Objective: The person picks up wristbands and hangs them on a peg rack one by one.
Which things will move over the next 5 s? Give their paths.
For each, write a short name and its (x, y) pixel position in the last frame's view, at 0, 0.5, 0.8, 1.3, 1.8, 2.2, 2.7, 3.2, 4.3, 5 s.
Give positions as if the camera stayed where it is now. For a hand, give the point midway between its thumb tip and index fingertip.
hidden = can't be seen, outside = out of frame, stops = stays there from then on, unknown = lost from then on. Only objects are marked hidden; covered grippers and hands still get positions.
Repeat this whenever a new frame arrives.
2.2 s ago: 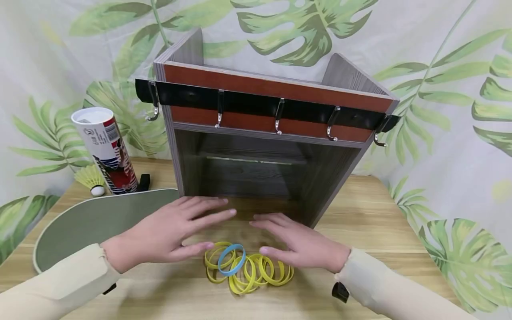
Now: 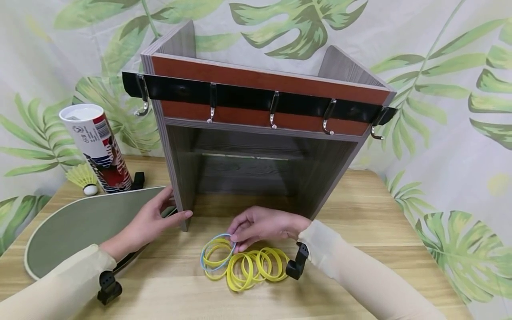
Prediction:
blue silicone wristband: (218, 252) (182, 220) (158, 178) (144, 126) (150, 130) (150, 133) (144, 132) stops
yellow silicone wristband: (240, 272) (240, 272) (240, 272) (240, 272) (240, 272) (240, 272) (240, 272) (240, 272) (242, 273) (236, 257)
right hand: (222, 238) (197, 209) (181, 178) (171, 146) (171, 149) (168, 152) (182, 165) (216, 224) (235, 257) (237, 242)

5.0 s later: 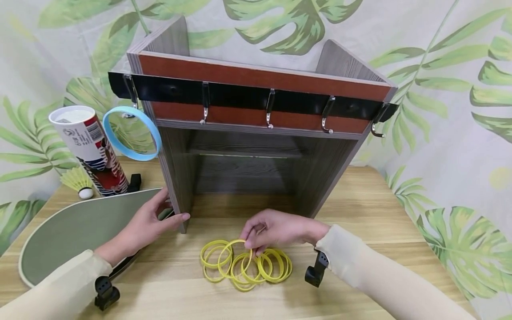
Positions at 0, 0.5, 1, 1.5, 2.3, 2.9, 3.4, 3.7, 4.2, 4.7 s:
yellow silicone wristband: (235, 259) (215, 216) (208, 163) (205, 136) stops
right hand: (236, 244) (225, 206) (223, 165) (224, 145) (218, 153) (217, 157) (237, 200) (250, 229) (254, 248) (254, 249)

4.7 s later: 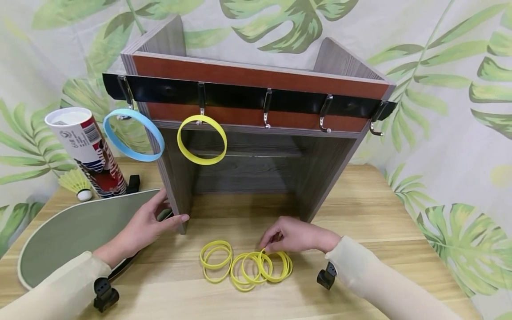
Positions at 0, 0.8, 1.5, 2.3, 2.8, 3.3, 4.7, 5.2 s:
yellow silicone wristband: (272, 265) (276, 266) (258, 223) (266, 161) (265, 133) (265, 143) (260, 141) (260, 141)
right hand: (254, 249) (266, 249) (258, 210) (275, 155) (274, 148) (272, 154) (244, 238) (241, 251)

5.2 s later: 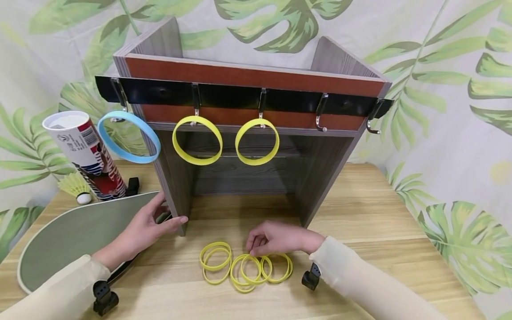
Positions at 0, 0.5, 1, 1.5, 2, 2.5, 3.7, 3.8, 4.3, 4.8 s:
yellow silicone wristband: (256, 268) (257, 270) (258, 261) (256, 245) (255, 214) (291, 170) (311, 145) stops
right hand: (241, 252) (242, 254) (248, 246) (253, 233) (260, 205) (296, 170) (307, 158) (306, 159) (278, 179) (235, 226)

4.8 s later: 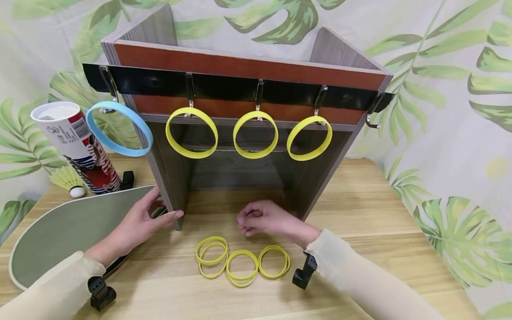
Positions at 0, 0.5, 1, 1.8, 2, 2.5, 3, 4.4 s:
yellow silicone wristband: (211, 251) (211, 251) (212, 251) (226, 241) (234, 232) (261, 218) (299, 196) (359, 142)
right hand: (231, 221) (218, 242) (215, 245) (229, 229) (236, 221) (264, 208) (306, 187) (360, 145)

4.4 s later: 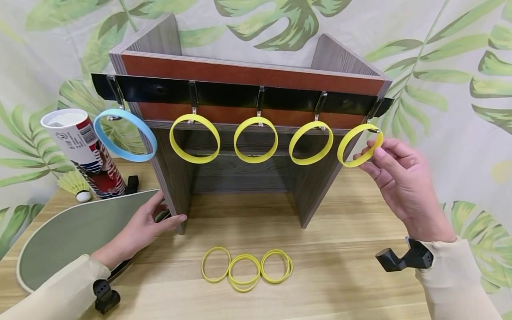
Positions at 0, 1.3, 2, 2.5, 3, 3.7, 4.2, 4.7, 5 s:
yellow silicone wristband: (276, 266) (276, 266) (276, 266) (275, 267) (274, 269) (267, 256) (216, 238) (167, 221) (136, 190)
right hand: (361, 149) (278, 221) (262, 250) (263, 249) (266, 254) (263, 241) (222, 227) (185, 207) (162, 185)

